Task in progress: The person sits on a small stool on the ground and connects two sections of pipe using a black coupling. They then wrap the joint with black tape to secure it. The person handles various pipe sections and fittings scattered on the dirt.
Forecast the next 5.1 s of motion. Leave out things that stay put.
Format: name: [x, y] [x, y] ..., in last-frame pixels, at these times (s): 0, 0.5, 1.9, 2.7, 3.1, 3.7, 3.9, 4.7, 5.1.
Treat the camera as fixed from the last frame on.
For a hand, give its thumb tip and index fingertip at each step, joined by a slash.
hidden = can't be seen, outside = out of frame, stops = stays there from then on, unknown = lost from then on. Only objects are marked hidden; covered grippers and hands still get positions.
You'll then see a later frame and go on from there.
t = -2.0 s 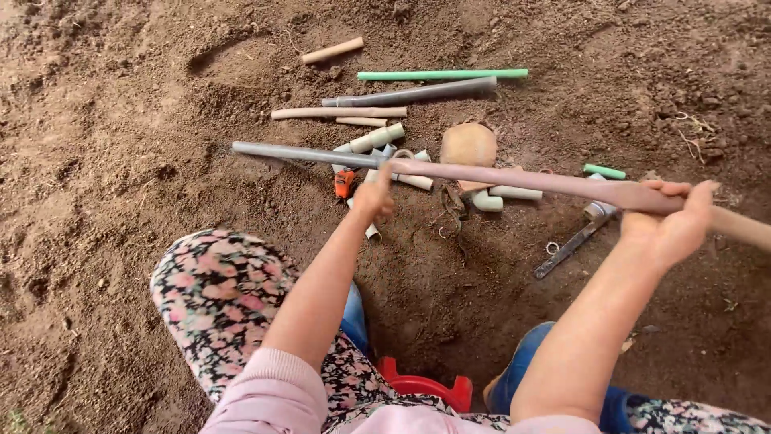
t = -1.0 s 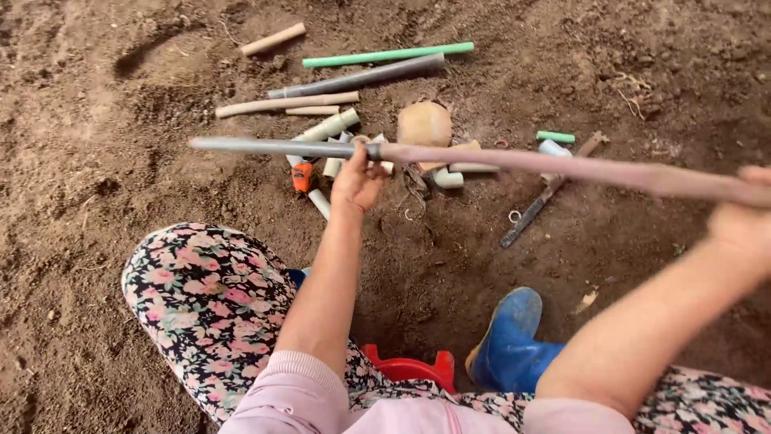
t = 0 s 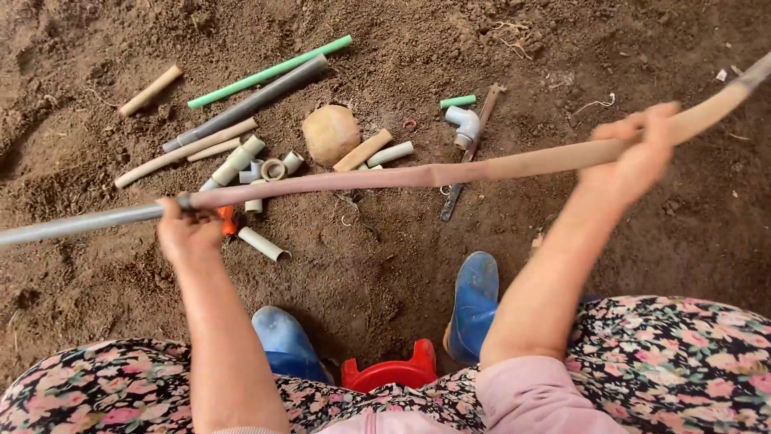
dark grey pipe with attached tan hose: [223, 197] [305, 169] [251, 147] [264, 151] [264, 150] [282, 152] [275, 142] [284, 141] [275, 143]
black rubber strip: [184, 203] [279, 177] [254, 147] [278, 152] [271, 149] [281, 142] [249, 137] [270, 150] [248, 151]
left hand: [164, 200]/[170, 196] [262, 177]/[261, 179] [165, 103]/[158, 107] [187, 102]/[183, 105] [189, 101]/[179, 103] [193, 104]/[188, 105] [179, 103]/[166, 102] [189, 90]/[176, 95] [181, 94]/[154, 96]
right hand: [656, 108]/[671, 102] [558, 122]/[558, 152] [255, 148]/[245, 132] [287, 129]/[285, 130] [279, 142]/[271, 134] [286, 118]/[284, 122] [324, 98]/[323, 109] [267, 160]/[262, 153] [244, 173]/[240, 177]

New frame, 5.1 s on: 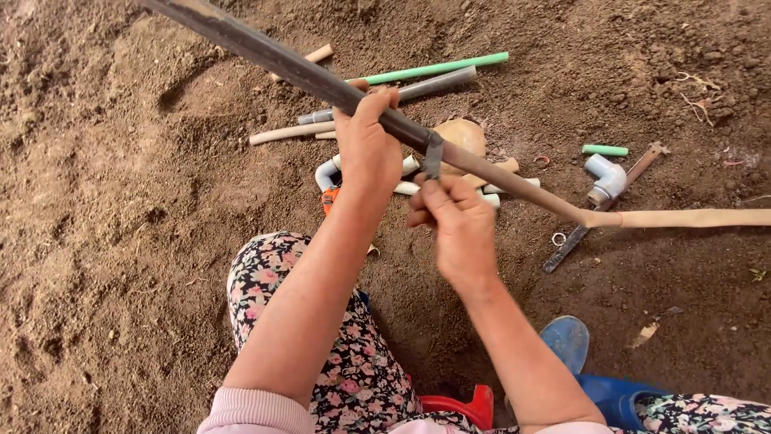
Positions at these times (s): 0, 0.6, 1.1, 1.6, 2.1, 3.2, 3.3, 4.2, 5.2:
dark grey pipe with attached tan hose: [451, 153] [477, 169] [478, 177] [461, 158] [463, 163] [460, 158] [457, 160] [478, 174] [461, 155]
black rubber strip: [434, 157] [488, 131] [471, 165] [444, 142] [446, 157] [432, 164] [425, 171] [525, 134] [448, 146]
left hand: [388, 87]/[361, 82] [432, 116]/[408, 97] [436, 123]/[411, 101] [396, 86]/[376, 90] [401, 90]/[384, 94] [400, 92]/[383, 90] [396, 91]/[382, 89] [440, 120]/[421, 102] [393, 88]/[382, 92]
right hand: [423, 177]/[415, 179] [534, 127]/[519, 105] [553, 126]/[560, 107] [423, 198]/[457, 187] [426, 165]/[439, 152] [387, 230]/[390, 238] [371, 240]/[365, 229] [587, 128]/[582, 122] [428, 186]/[473, 158]

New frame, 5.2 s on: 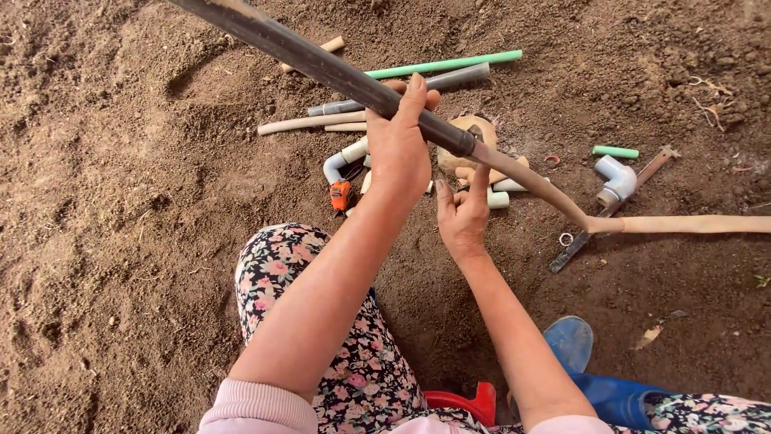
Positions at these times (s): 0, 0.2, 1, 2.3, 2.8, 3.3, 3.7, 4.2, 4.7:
dark grey pipe with attached tan hose: [481, 152] [486, 157] [477, 156] [485, 158] [484, 162] [478, 167] [473, 165] [466, 176] [463, 177]
black rubber strip: [467, 142] [476, 145] [441, 188] [467, 152] [454, 159] [453, 162] [437, 165] [426, 182] [426, 184]
left hand: [415, 80]/[402, 85] [429, 79]/[409, 88] [423, 89]/[403, 81] [425, 82]/[412, 85] [439, 93]/[416, 87] [428, 93]/[406, 99] [431, 88]/[406, 96] [424, 87]/[401, 94] [418, 86]/[398, 93]
right hand: [440, 183]/[488, 156] [454, 158]/[502, 130] [400, 248]/[425, 263] [445, 168]/[489, 138] [449, 163]/[441, 171] [446, 171]/[451, 170] [422, 180]/[421, 190] [410, 198]/[407, 213] [414, 211]/[408, 222]

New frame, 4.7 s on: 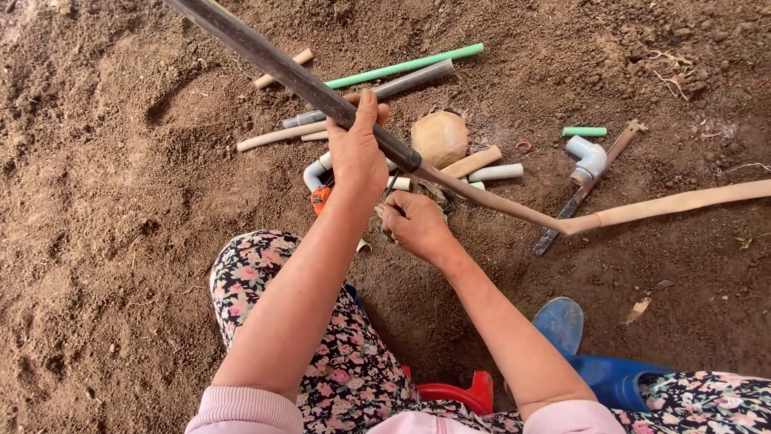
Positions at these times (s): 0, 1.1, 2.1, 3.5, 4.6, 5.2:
dark grey pipe with attached tan hose: [426, 170] [435, 163] [444, 177] [450, 178] [439, 148] [428, 142]
black rubber strip: [393, 181] [418, 156] [440, 171] [447, 172] [420, 145] [401, 161]
left hand: [370, 87]/[355, 96] [337, 75]/[359, 101] [362, 87]/[394, 116] [380, 89]/[399, 121] [346, 79]/[348, 80] [345, 85]/[336, 84]
right hand: [383, 209]/[380, 219] [456, 162]/[450, 157] [454, 158]/[444, 148] [447, 146]/[444, 157] [401, 158]/[429, 120] [392, 184]/[387, 183]

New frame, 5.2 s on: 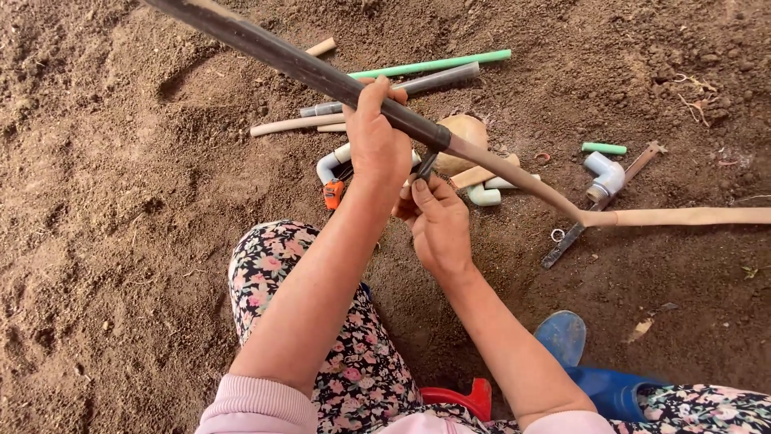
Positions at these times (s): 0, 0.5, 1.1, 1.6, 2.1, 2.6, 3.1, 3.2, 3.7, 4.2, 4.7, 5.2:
dark grey pipe with attached tan hose: [457, 146] [470, 154] [468, 163] [466, 162] [484, 173] [468, 150] [470, 156] [470, 154] [456, 147] [461, 154] [459, 148] [463, 154]
black rubber strip: [428, 163] [471, 148] [471, 141] [458, 148] [469, 142] [442, 159] [437, 158] [436, 158] [425, 184] [547, 113] [444, 143] [449, 148]
left hand: [379, 81]/[369, 80] [409, 91]/[387, 82] [406, 105]/[385, 93] [417, 101]/[394, 90] [444, 107]/[425, 94] [388, 75]/[384, 73] [396, 77]/[390, 77] [396, 76]/[392, 77] [383, 71]/[373, 74] [399, 81]/[389, 79] [389, 71]/[380, 73] [394, 77]/[389, 80]
right hand: [416, 185]/[411, 184] [483, 167]/[475, 175] [532, 100]/[548, 72] [469, 125]/[464, 133] [479, 118]/[480, 123] [432, 183]/[447, 184] [429, 171]/[436, 172] [428, 173]/[435, 174] [412, 209]/[415, 209] [716, 39]/[690, 49] [425, 176]/[429, 183] [433, 163]/[450, 144]

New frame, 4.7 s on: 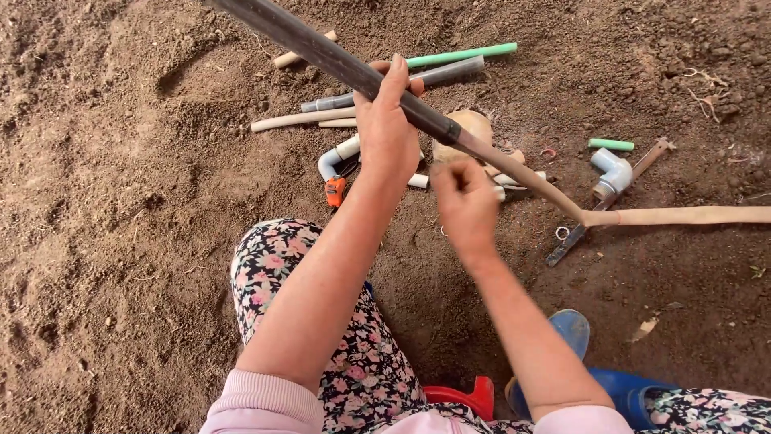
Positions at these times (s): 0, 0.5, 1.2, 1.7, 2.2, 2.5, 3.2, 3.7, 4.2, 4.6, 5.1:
black rubber strip: [451, 136] [456, 142] [457, 168] [563, 120] [500, 124] [495, 121] [466, 171] [575, 133] [538, 139] [522, 138] [466, 180]
left hand: [396, 61]/[387, 64] [401, 68]/[395, 71] [407, 69]/[395, 71] [412, 70]/[405, 74] [404, 67]/[397, 71] [404, 63]/[400, 67] [400, 63]/[393, 70] [398, 66]/[393, 73] [400, 68]/[394, 73] [404, 64]/[398, 70] [410, 68]/[407, 70]
right hand: [432, 170]/[435, 177] [439, 156]/[456, 138] [435, 195]/[423, 197] [659, 78]/[711, 71] [477, 152]/[475, 164] [424, 176]/[465, 139] [453, 201]/[443, 198] outside [453, 202]/[443, 196] [450, 166]/[500, 129] [398, 263]/[393, 254]

